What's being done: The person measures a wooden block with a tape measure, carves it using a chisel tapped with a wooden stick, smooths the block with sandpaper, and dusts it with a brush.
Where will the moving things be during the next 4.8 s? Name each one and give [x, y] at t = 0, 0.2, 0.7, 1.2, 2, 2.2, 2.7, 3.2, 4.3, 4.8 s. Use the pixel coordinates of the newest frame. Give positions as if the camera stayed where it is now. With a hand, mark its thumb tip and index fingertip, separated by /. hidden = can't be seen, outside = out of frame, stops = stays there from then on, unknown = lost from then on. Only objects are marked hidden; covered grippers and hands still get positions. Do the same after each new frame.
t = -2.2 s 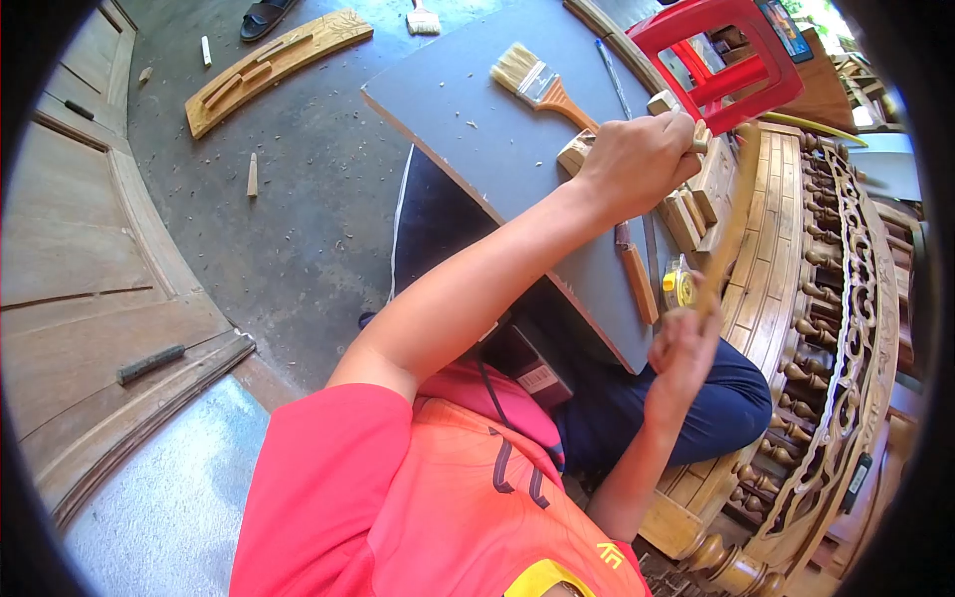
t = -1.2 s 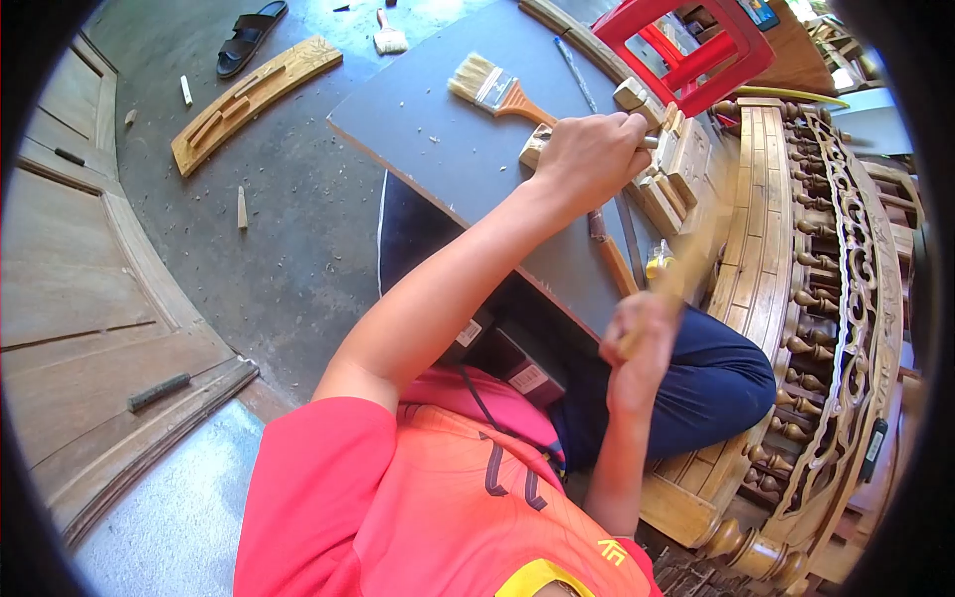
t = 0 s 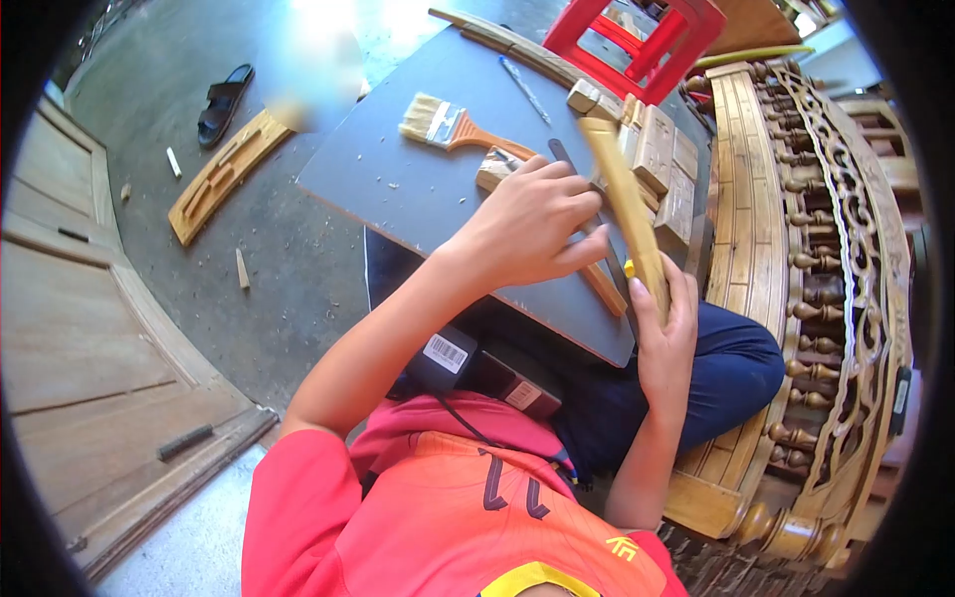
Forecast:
flat yellowish wooden stick: [630, 209] [591, 171] [558, 144] stops
wooden-handled chisel: [572, 230] [565, 258] [490, 196] [524, 273] stops
small carved wooden block: [498, 169] [498, 169] [498, 169] [499, 172] [514, 208] [514, 207] [512, 209] [512, 215] [511, 215] [515, 222]
folded purple-brown sandpaper: [557, 236] [557, 236] [557, 236] [557, 236] [557, 211] [540, 182] [536, 167] [549, 185] [545, 180] [552, 193]
left hand: [602, 237]/[574, 222] [574, 265]/[564, 250] [554, 260]/[553, 246] [540, 202]/[497, 148] [524, 236]/[511, 177] [523, 240]/[514, 180] [521, 245]/[518, 182] [520, 250]/[522, 187] [533, 252]/[525, 190] [537, 258]/[529, 194]
right hand: [640, 281]/[658, 256] [620, 222]/[647, 189] [627, 237]/[640, 210] [565, 232]/[593, 222] [561, 237]/[578, 211] [543, 218]/[556, 189] [539, 192]/[545, 169] [548, 215]/[557, 188] [555, 205]/[555, 188] [560, 216]/[559, 198]

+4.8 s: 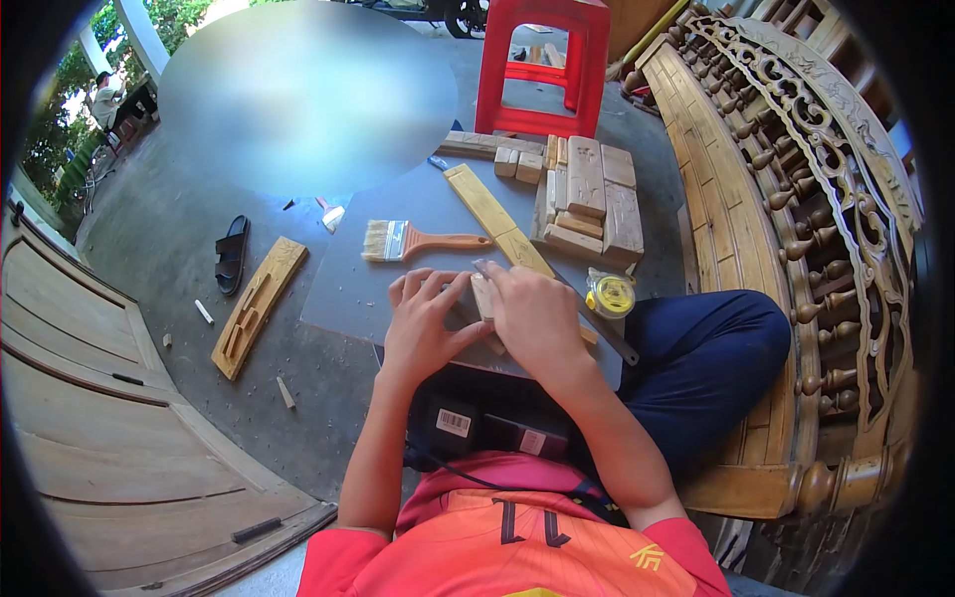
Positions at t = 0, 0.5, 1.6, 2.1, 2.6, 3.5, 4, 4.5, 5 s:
folded purple-brown sandpaper: [482, 269] [474, 264] [465, 266] [482, 279] [471, 270] [482, 277] [457, 261] [481, 277] [469, 265]
right hand: [493, 285]/[491, 269] [492, 279]/[490, 264] [487, 273]/[485, 261] [493, 289]/[492, 275] [486, 280]/[485, 266] [493, 290]/[491, 275] [478, 270]/[478, 260] [486, 291]/[488, 273] [488, 279]/[486, 265]

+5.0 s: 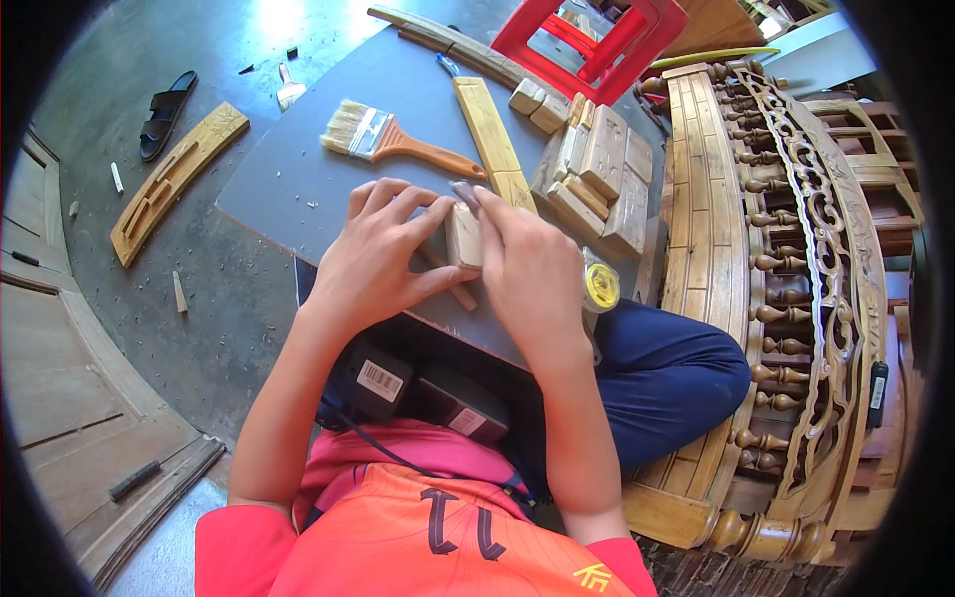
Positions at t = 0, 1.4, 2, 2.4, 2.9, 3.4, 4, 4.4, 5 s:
folded purple-brown sandpaper: [466, 196] [493, 213] [481, 191] [489, 196] [500, 219] [493, 198] [496, 197] [496, 199] [496, 212]
right hand: [489, 223]/[487, 203] [504, 244]/[498, 217] [493, 225]/[490, 197] [496, 233]/[493, 206] [497, 254]/[498, 218] [490, 249]/[501, 205] stops

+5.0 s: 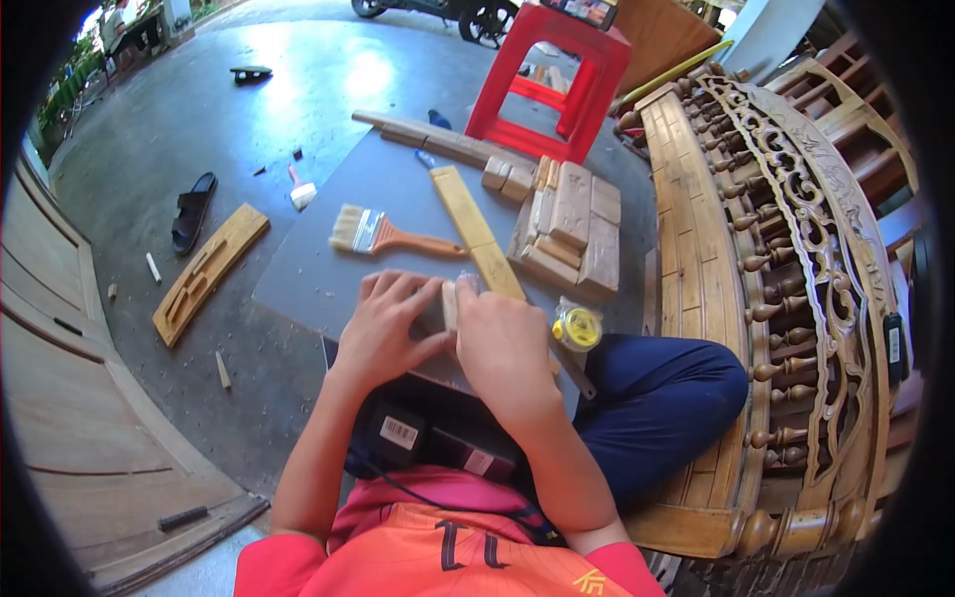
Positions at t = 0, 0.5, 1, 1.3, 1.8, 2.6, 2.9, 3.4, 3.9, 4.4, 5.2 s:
folded purple-brown sandpaper: [469, 282] [473, 296] [441, 281] [448, 290] [446, 283] [453, 283] [455, 287] [451, 273] [447, 266] [457, 286] [454, 292]
right hand: [466, 315]/[473, 277] [478, 305]/[483, 276] [452, 293]/[460, 286] [455, 300]/[463, 292] [459, 298]/[465, 288] [462, 295]/[466, 281] [463, 300]/[464, 286] [460, 292]/[464, 274] [456, 286]/[462, 273] [464, 304]/[467, 283] [457, 309]/[466, 289]

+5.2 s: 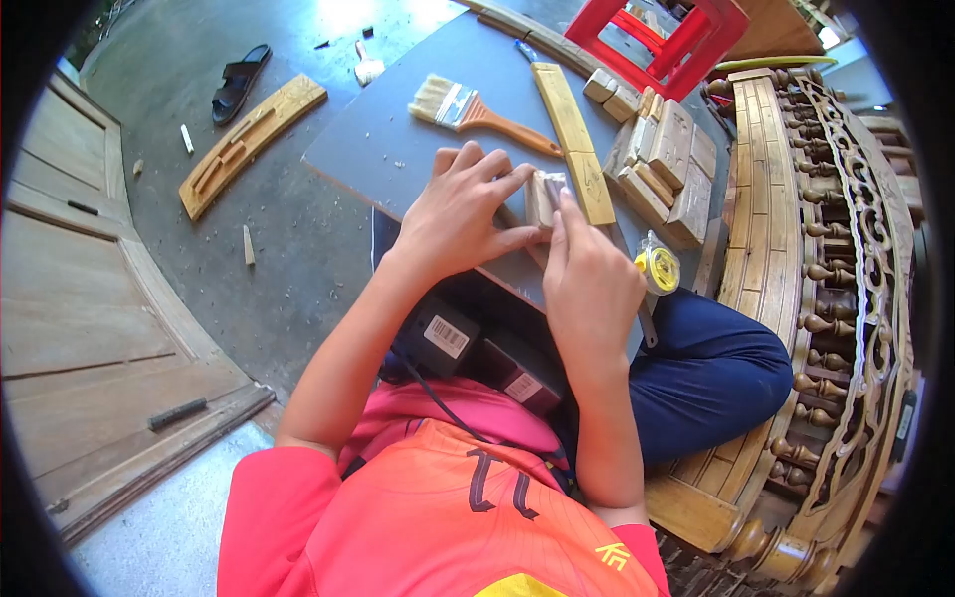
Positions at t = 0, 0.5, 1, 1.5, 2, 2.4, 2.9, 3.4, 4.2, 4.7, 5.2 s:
small carved wooden block: [543, 201] [537, 200] [540, 201] [540, 203] [538, 202] [542, 208] [543, 199] [492, 143] [348, 93] [373, 107] [364, 109]
folded purple-brown sandpaper: [555, 191] [540, 157] [549, 160] [551, 180] [551, 181] [555, 185] [568, 210] [569, 145] hidden hidden [588, 133]
paintbrush with orange handle: [473, 112] [473, 112] [473, 112] [473, 112] [473, 112] [473, 112] [473, 112] [473, 112] [481, 46] [506, 95] [540, 73]
left hand: [532, 231]/[525, 165] [539, 233]/[527, 167] [542, 237]/[523, 173] [540, 236]/[521, 173] [531, 234]/[525, 170] [534, 238]/[528, 173] [537, 236]/[520, 173] [484, 182]/[471, 113] [316, 73]/[349, 83] [349, 85]/[356, 94] [337, 88]/[357, 99]
right hand: [557, 211]/[567, 191] [561, 179]/[563, 166] [566, 181]/[567, 168] [565, 197]/[566, 181] [562, 196]/[565, 182] [568, 201]/[572, 187] [592, 221]/[586, 210] [573, 143]/[581, 125] [537, 86]/[526, 60] [559, 117]/[562, 105] [613, 57]/[603, 49]

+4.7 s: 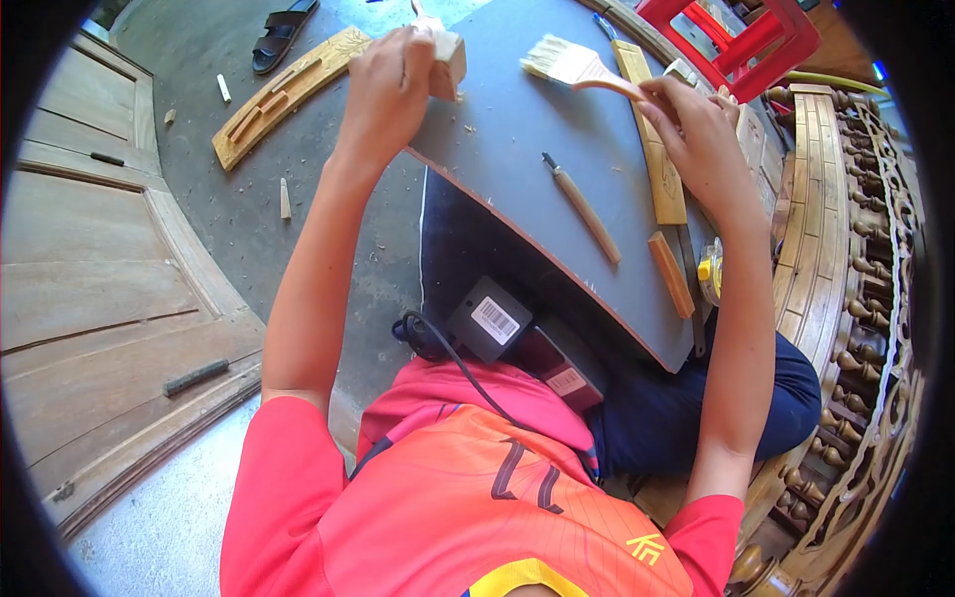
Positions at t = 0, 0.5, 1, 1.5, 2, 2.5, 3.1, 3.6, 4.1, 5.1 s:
small carved wooden block: [443, 63] [436, 63] [473, 112] [333, 61] [314, 80] [338, 76] [306, 80] [288, 80] [275, 97] [550, 99]
paintbrush with orange handle: [589, 70] [638, 54] [585, 90] [437, 15] [498, 89] [390, 23] [342, 93] [347, 64] [345, 101] [604, 93]
left hand: [419, 35]/[423, 46] [406, 35]/[426, 51] [434, 79]/[454, 99] [273, 52]/[332, 67] [251, 81]/[310, 83] [291, 65]/[330, 80] [257, 77]/[290, 76] [235, 84]/[281, 69] [229, 96]/[266, 81] [508, 82]/[503, 58]
right hand: [647, 104]/[649, 91] [721, 56]/[707, 44] [579, 41]/[593, 48] outside [458, 7]/[494, 14] outside [354, 20]/[380, 31] outside [401, 45]/[414, 44] unknown

